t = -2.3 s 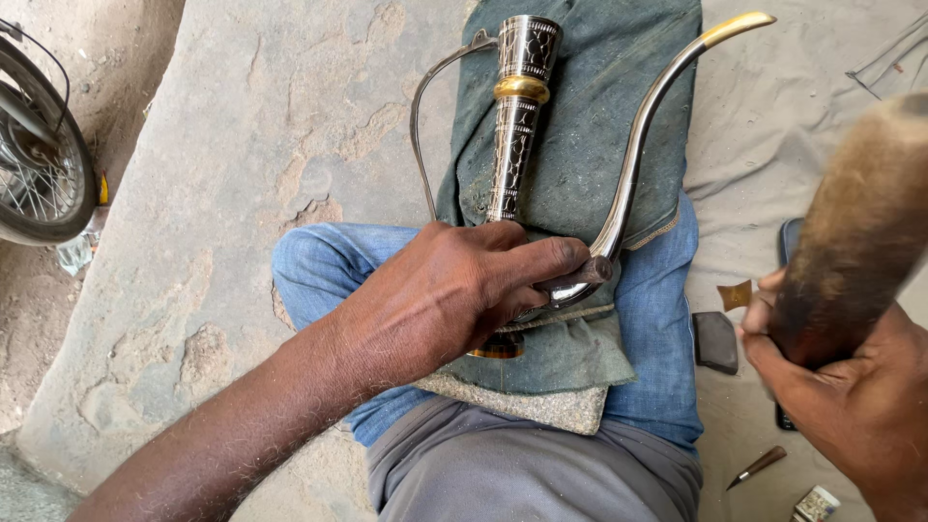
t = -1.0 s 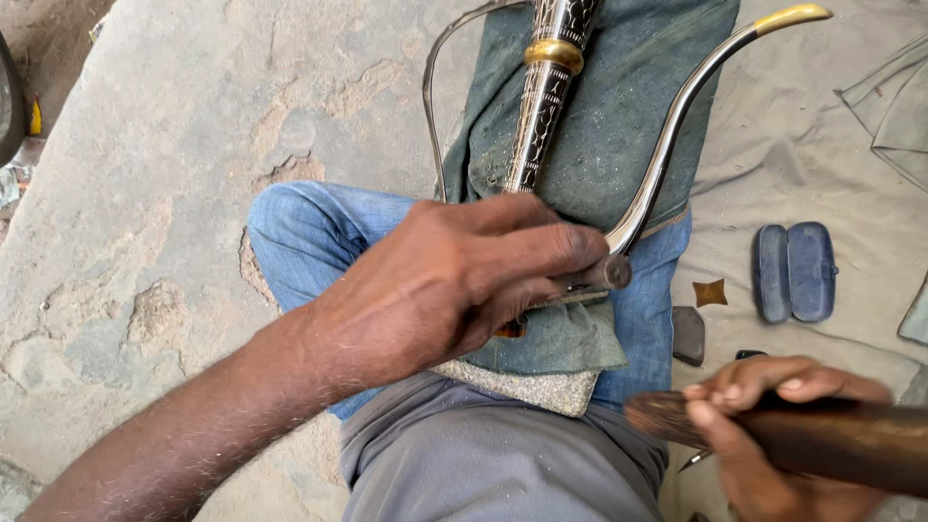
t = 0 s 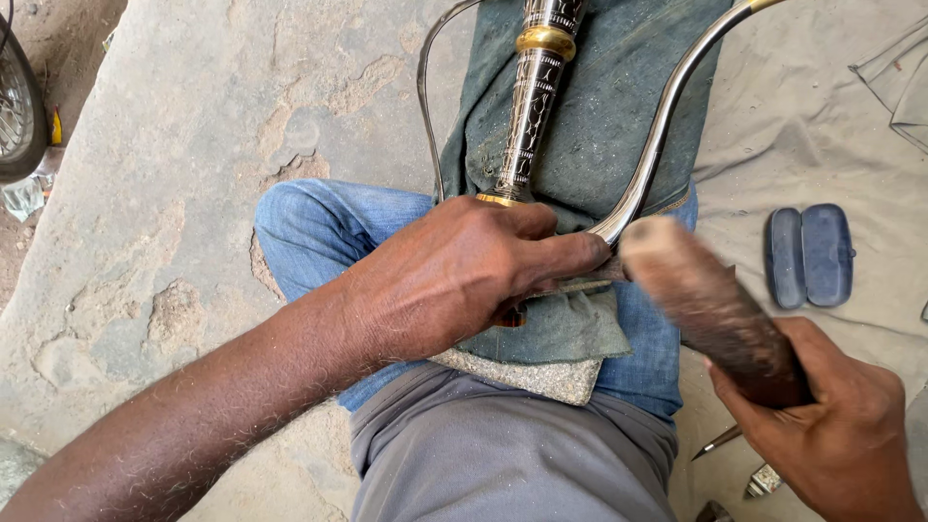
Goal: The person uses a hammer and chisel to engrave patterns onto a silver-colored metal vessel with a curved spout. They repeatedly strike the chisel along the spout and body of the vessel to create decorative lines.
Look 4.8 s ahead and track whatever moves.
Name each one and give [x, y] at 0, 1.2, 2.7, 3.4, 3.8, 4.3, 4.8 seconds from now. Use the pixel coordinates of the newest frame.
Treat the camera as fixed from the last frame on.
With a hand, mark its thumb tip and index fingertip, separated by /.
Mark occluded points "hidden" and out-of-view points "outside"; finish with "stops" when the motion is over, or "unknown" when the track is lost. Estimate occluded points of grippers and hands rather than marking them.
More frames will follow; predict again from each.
wooden mallet stick: [718, 312] [835, 332] [795, 411] [740, 307] [800, 290] [740, 307] [861, 282]
small dark metal chisel: [597, 271] [597, 265] [594, 315] [605, 274] [610, 255] [639, 289] [604, 252]
left hand: [562, 284]/[616, 244] [559, 291]/[604, 248] [523, 334]/[602, 305] [595, 291]/[624, 242] [598, 291]/[621, 239] [600, 314]/[638, 270] [503, 387]/[562, 353]
right hand: [713, 378]/[747, 341] [695, 408]/[728, 375] [711, 400]/[739, 393] [856, 362]/[883, 291] [881, 356]/[914, 281] [825, 360]/[843, 302] [762, 346]/[854, 317]

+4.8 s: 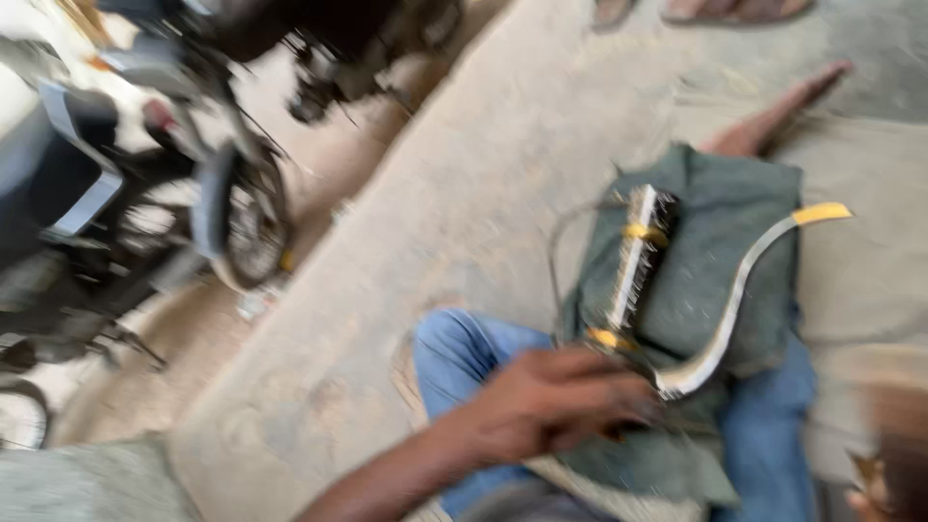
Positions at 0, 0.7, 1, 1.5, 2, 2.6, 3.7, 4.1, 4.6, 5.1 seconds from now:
wooden mallet stick: [896, 421] [886, 501] [843, 505] outside outside outside outside outside outside outside
small dark metal chisel: [670, 363] [646, 338] [635, 351] [617, 348] [627, 347] [627, 341] [607, 316] [609, 312] stops
left hand: [600, 412]/[630, 389] [616, 355]/[658, 336] [608, 361]/[663, 342] [593, 353]/[641, 344] [601, 353]/[653, 348] [596, 344]/[649, 339] [582, 322]/[628, 311] [579, 322]/[625, 311] [574, 318]/[617, 305] [577, 318]/[624, 298]
right hand: [823, 467]/[899, 450] [778, 504]/[827, 469] outside/[786, 516] outside outside outside outside outside outside outside

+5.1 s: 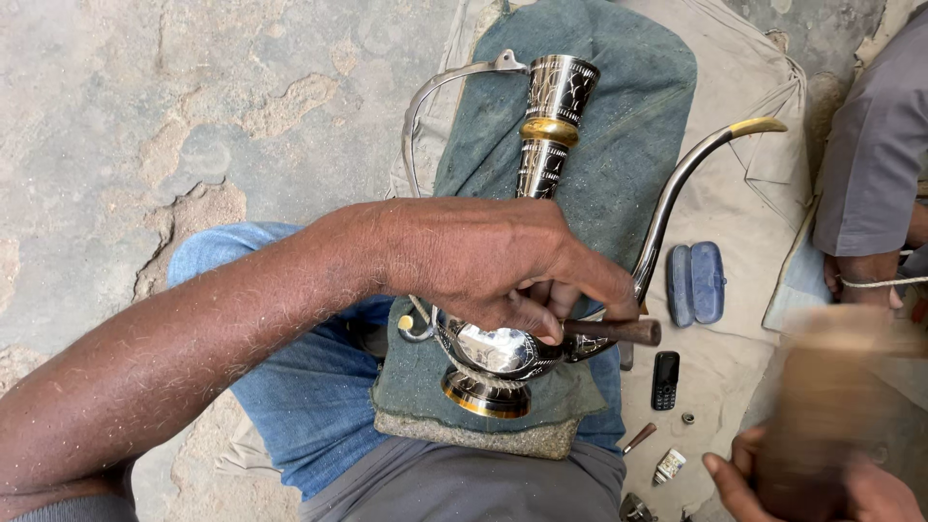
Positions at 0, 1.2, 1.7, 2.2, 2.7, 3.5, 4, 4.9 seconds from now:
wooden mallet stick: [826, 413] [779, 356] [824, 302] [758, 295] [833, 288] [728, 233] [815, 226] [693, 238]
small dark metal chisel: [609, 331] [576, 305] [567, 299] [562, 293] [549, 285] [521, 269] [514, 269] [486, 272]
left hand: [560, 346]/[642, 313] [532, 335]/[599, 292] [529, 337]/[584, 283] [525, 334]/[574, 280] [518, 325]/[565, 265] [503, 324]/[540, 247] [494, 324]/[529, 245] [472, 324]/[486, 247]
right hand: [743, 475]/[756, 445] [733, 419]/[775, 351] [747, 383]/[766, 350] [769, 362]/[779, 343] [740, 354]/[763, 348] [751, 337]/[756, 303] [751, 342]/[736, 306] [742, 316]/[740, 288]

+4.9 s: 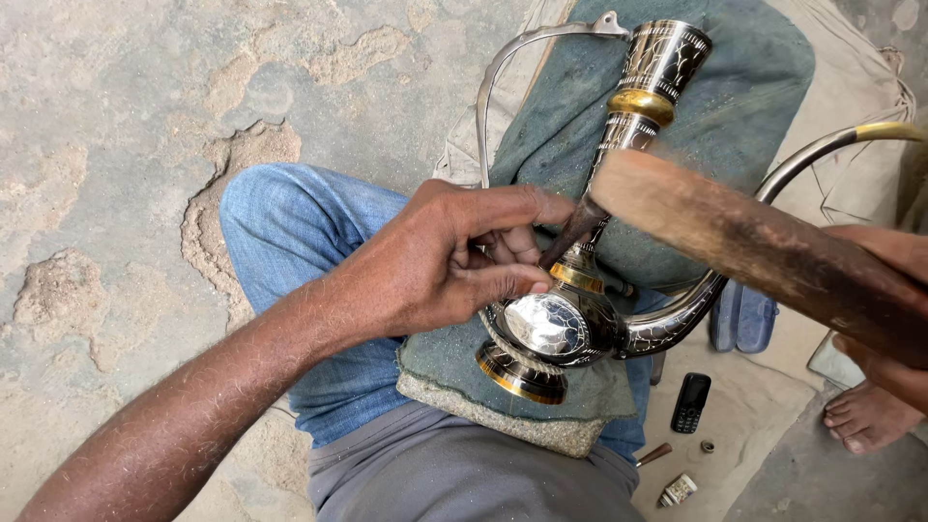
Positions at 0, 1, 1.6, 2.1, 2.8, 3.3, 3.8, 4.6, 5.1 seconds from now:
wooden mallet stick: [768, 254] [924, 105] [792, 158] outside outside [922, 431] [847, 442] [851, 454] [862, 474]
small dark metal chisel: [571, 235] [525, 238] [499, 247] [628, 352] [821, 454] [841, 415] [854, 438] [838, 439] [845, 467]
left hand: [545, 289]/[576, 207] [511, 302]/[525, 222] [494, 310]/[502, 233] [595, 394]/[636, 323] [782, 482]/[838, 442] [796, 447]/[849, 403] [810, 468]/[876, 425] [792, 470]/[849, 422] [795, 480]/[854, 446]
right hand: [811, 345]/[812, 316] [828, 281]/[846, 262] [846, 266]/[868, 253] outside/[917, 342] outside [820, 468]/[867, 444] [890, 491]/[916, 451] [814, 479]/[844, 467] [816, 483]/[846, 467]

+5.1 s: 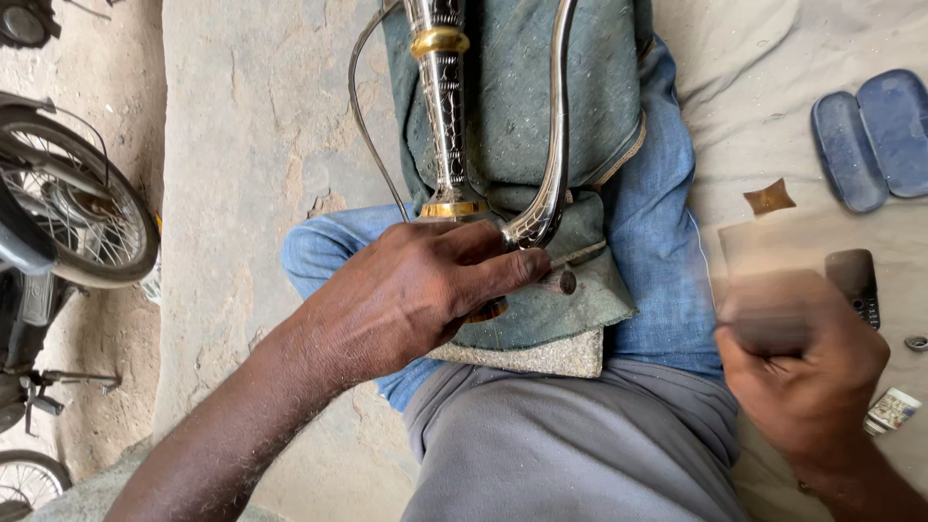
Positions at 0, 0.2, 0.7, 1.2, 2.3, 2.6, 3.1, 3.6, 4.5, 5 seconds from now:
wooden mallet stick: [768, 290] [839, 330] [752, 252] hidden [791, 184] [705, 167] [740, 149] [772, 151] [852, 219] [805, 236]
small dark metal chisel: [554, 280] [547, 294] [296, 267] [314, 205] [525, 148] [540, 144] [558, 145] [570, 150] [591, 194] [601, 207]
left hand: [499, 307]/[549, 257] [491, 309]/[537, 270] [362, 284]/[360, 244] [332, 229]/[325, 209] [512, 185]/[537, 121] [530, 175]/[554, 117] [549, 177]/[572, 121] [556, 185]/[581, 133] [573, 222]/[596, 189] [578, 232]/[610, 193]
right hand: [719, 318]/[740, 288] [715, 310]/[739, 288] [684, 322]/[719, 284] [507, 262]/[514, 224] [700, 273]/[727, 177] [736, 218]/[755, 159] [760, 216]/[773, 142] [755, 219]/[780, 168] [741, 278]/[796, 233] [729, 317]/[763, 288]

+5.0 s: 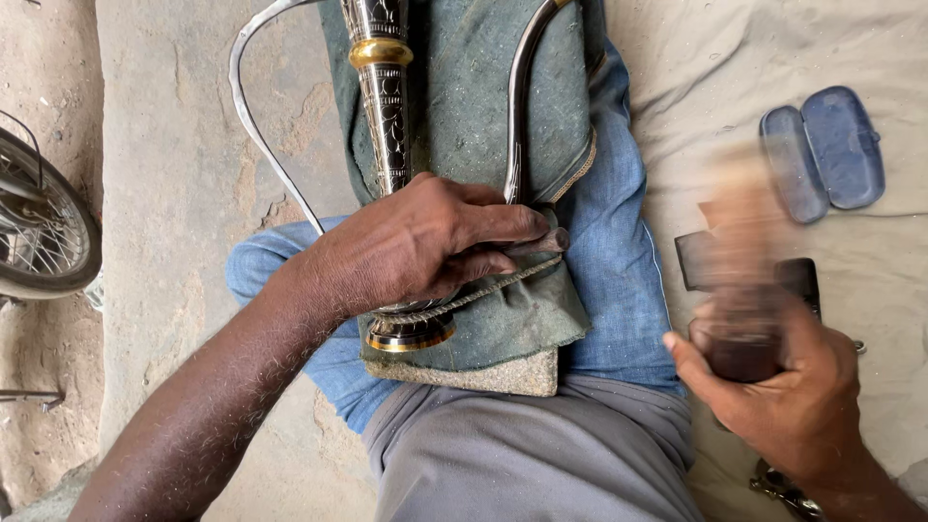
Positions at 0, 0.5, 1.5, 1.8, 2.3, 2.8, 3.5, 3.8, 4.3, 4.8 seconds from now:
wooden mallet stick: [747, 268] [658, 304] [665, 336] [715, 239] outside outside outside outside outside outside
small dark metal chisel: [539, 244] [547, 260] [323, 117] [463, 12] outside outside outside outside outside outside
left hand: [517, 270]/[549, 229] [523, 279]/[551, 241] [363, 176]/[338, 152] [465, 76]/[459, 32] outside outside outside outside outside outside
right hand: [675, 349]/[707, 321] [658, 368]/[693, 347] [629, 352]/[641, 333] [674, 298]/[693, 248] [824, 33]/outside outside outside outside outside outside

